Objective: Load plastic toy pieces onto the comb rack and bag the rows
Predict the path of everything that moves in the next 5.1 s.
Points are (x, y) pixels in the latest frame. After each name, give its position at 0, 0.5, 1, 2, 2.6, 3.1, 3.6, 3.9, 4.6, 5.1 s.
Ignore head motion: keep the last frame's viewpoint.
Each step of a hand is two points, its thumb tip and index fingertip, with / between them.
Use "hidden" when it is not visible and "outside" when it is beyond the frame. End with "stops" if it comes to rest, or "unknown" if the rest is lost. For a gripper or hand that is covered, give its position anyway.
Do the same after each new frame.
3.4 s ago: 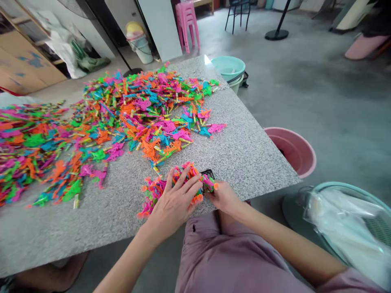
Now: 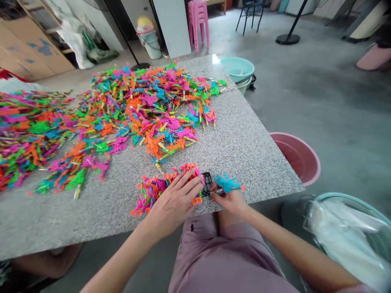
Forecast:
black comb rack with toy row: (173, 191) (172, 191) (167, 193) (166, 193) (164, 192) (167, 192) (165, 192) (164, 195) (160, 194) (158, 194)
blue toy piece: (227, 184) (200, 186) hidden hidden hidden hidden hidden hidden hidden hidden
pink toy piece: (210, 116) (210, 116) (205, 135) (194, 174) hidden hidden hidden hidden hidden hidden
blue toy piece: hidden hidden hidden (209, 115) (209, 115) (221, 130) (209, 185) (210, 183) hidden hidden
left hand: (198, 200)/(205, 186) (201, 201)/(209, 184) (198, 199)/(204, 188) (195, 198)/(205, 186) (197, 199)/(203, 191) (199, 199)/(203, 192) (200, 198)/(203, 191) (199, 197)/(203, 191) (196, 192)/(201, 180) (192, 192)/(201, 182)
right hand: (213, 189)/(212, 189) (205, 196)/(201, 190) unknown

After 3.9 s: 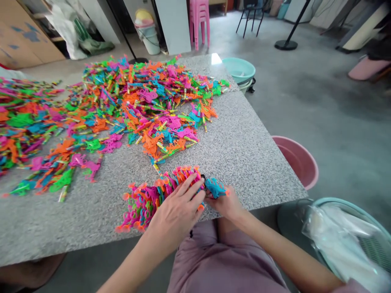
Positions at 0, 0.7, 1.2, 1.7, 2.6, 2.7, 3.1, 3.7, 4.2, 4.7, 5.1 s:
black comb rack with toy row: (164, 201) (161, 198) (158, 200) (162, 200) (155, 204) (155, 204) (155, 205) (159, 200) (157, 200) (157, 202) (150, 206)
orange toy piece: (208, 112) (208, 112) (211, 111) (213, 170) hidden hidden hidden hidden hidden hidden hidden
blue and green toy pieces: hidden hidden hidden hidden (195, 117) (195, 117) (216, 123) (215, 192) (213, 188) (203, 188) hidden
left hand: (203, 204)/(207, 196) (199, 197)/(205, 185) (195, 197)/(204, 186) (194, 205)/(204, 193) (194, 202)/(201, 194) (193, 203)/(201, 193) (194, 203)/(202, 194) (197, 204)/(205, 192) (196, 205)/(204, 193) (203, 205)/(205, 180) (195, 203)/(201, 188)
right hand: (206, 197)/(206, 197) (205, 183)/(203, 175) (211, 123)/(212, 126) (203, 175)/(202, 172) (194, 149)/(192, 141) (197, 129)/(200, 123) (225, 130)/(224, 130) (207, 196)/(211, 198) (205, 194)/(206, 196) (200, 197)/(198, 193) (193, 155)/(193, 149)

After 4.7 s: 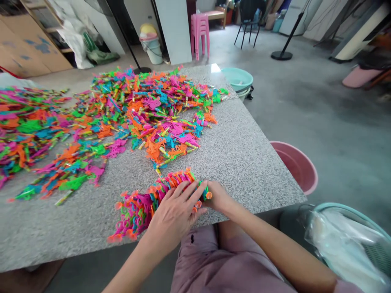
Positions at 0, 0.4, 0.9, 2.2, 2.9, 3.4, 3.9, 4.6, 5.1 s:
black comb rack with toy row: (160, 205) (153, 209) (154, 209) (158, 209) (217, 187) (213, 204) stops
pink and blue toy pieces: hidden (186, 138) (185, 139) (203, 186) hidden hidden hidden hidden hidden
clear plastic bag: hidden hidden hidden hidden hidden (371, 257) (388, 271) outside (331, 287)
left hand: (204, 209)/(207, 183) (197, 207)/(202, 192) (196, 206)/(203, 191) (189, 219)/(204, 205) (222, 237)/(247, 248) unknown
right hand: (201, 202)/(199, 198) (194, 160)/(195, 154) (186, 151)/(190, 141) (200, 191)/(195, 191) (282, 233)/(276, 217) (346, 262)/(350, 266) unknown

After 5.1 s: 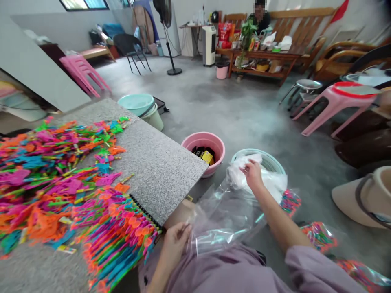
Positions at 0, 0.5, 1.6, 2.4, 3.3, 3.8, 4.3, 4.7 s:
black comb rack with toy row: (122, 236) (122, 236) (122, 236) (122, 236) (122, 236) (115, 266) (126, 265) (140, 278)
clear plastic bag: (220, 220) (206, 210) (174, 188) (77, 188) (110, 213) (105, 219) (115, 224) (123, 219)
clear plastic scrap: (239, 169) (200, 150) hidden hidden hidden hidden hidden hidden
left hand: (195, 224)/(191, 230) (191, 198)/(190, 213) (150, 205)/(149, 217) (70, 204)/(81, 210) (93, 245)/(95, 237) unknown
right hand: (244, 160)/(247, 159) (205, 159)/(206, 160) (207, 180)/(205, 174) (114, 175)/(116, 168) (144, 200)/(142, 197) (133, 206)/(127, 206) (157, 235)/(158, 242) (158, 226)/(155, 214)

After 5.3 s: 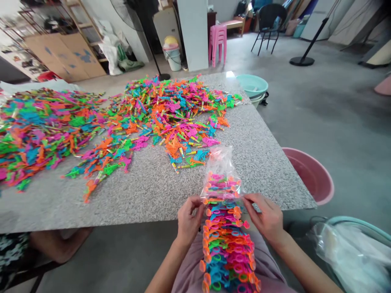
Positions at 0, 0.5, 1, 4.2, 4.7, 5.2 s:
black comb rack with toy row: (226, 236) (225, 238) (229, 245) hidden hidden hidden
clear plastic bag: (221, 175) (220, 182) (223, 195) hidden hidden hidden
black comb rack with yellow label: hidden hidden hidden (283, 169) (278, 168) (290, 147)
left hand: (203, 203)/(200, 202) (196, 209)/(198, 206) (200, 227)/(202, 234) (254, 181)/(262, 168) unknown
right hand: (245, 203)/(243, 200) (247, 215)/(242, 214) (254, 258)/(250, 259) (286, 166)/(286, 166) (275, 156)/(272, 155) (307, 147)/(305, 147)

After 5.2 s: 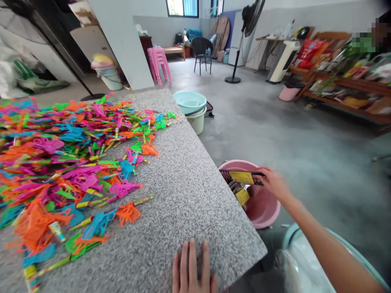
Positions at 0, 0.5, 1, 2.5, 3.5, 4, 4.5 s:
black comb rack with yellow label: (241, 177) (163, 291) outside (139, 282) outside outside outside
orange toy piece: (128, 213) (128, 213) (128, 213) outside outside outside outside
blue toy piece: (100, 223) (100, 223) (100, 223) (100, 223) (100, 241) (117, 290) outside
left hand: (207, 265)/(207, 245) outside/(167, 277) outside outside outside outside outside
right hand: (258, 174)/(255, 173) (185, 257)/(185, 235) outside/(168, 284) outside (99, 242)/(99, 247) outside outside

